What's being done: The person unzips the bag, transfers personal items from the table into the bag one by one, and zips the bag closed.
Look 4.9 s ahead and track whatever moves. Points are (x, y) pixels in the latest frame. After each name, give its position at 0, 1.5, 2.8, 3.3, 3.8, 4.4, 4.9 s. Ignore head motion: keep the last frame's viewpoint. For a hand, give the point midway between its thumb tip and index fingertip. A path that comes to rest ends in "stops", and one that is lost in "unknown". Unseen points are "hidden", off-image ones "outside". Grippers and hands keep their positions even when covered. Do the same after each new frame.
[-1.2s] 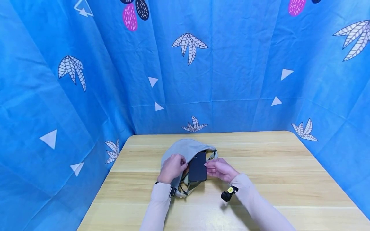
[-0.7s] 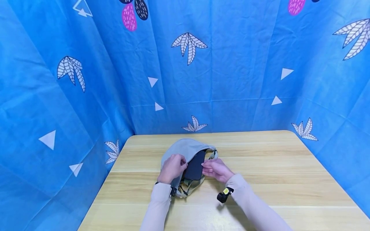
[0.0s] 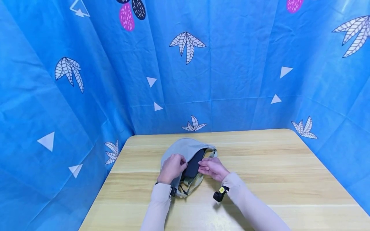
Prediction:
right hand: (197, 163) (192, 163) (189, 163) (186, 162) stops

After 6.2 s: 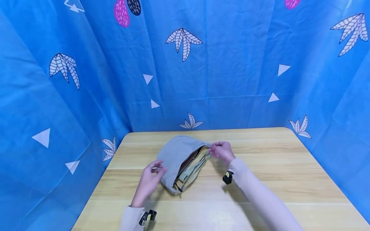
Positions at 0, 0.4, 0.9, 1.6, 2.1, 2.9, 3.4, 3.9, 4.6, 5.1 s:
gray fabric shoulder bag: (181, 156) (180, 156) (180, 156) (181, 156) (186, 156) (199, 152) (203, 152) stops
left hand: (163, 166) (150, 177) (157, 179) (155, 177) (158, 171) (170, 159) (176, 153) (176, 152) (172, 154) (173, 162)
right hand: (209, 148) (208, 144) (207, 143) (211, 148) (217, 151) (231, 159) (235, 165) (237, 166) (236, 162) (207, 155)

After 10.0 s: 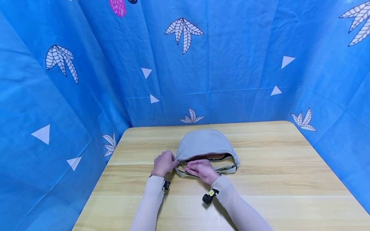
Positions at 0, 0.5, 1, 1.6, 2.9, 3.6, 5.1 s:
right hand: (186, 167) (186, 166) (189, 165) (191, 165) (193, 165) (194, 165) (196, 164)

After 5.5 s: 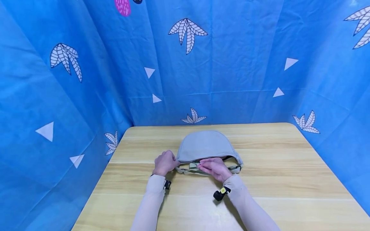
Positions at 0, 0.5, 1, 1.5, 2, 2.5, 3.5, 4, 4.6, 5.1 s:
right hand: (199, 164) (199, 164) (201, 163) (202, 163) (203, 163) (203, 163) (205, 163) (206, 162) (211, 162) (211, 162)

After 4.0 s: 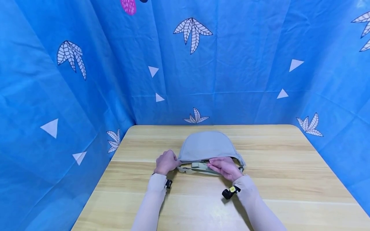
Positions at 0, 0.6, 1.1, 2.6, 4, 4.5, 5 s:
right hand: (208, 162) (213, 162) (213, 162) (214, 162) (217, 162) (218, 163) (221, 162)

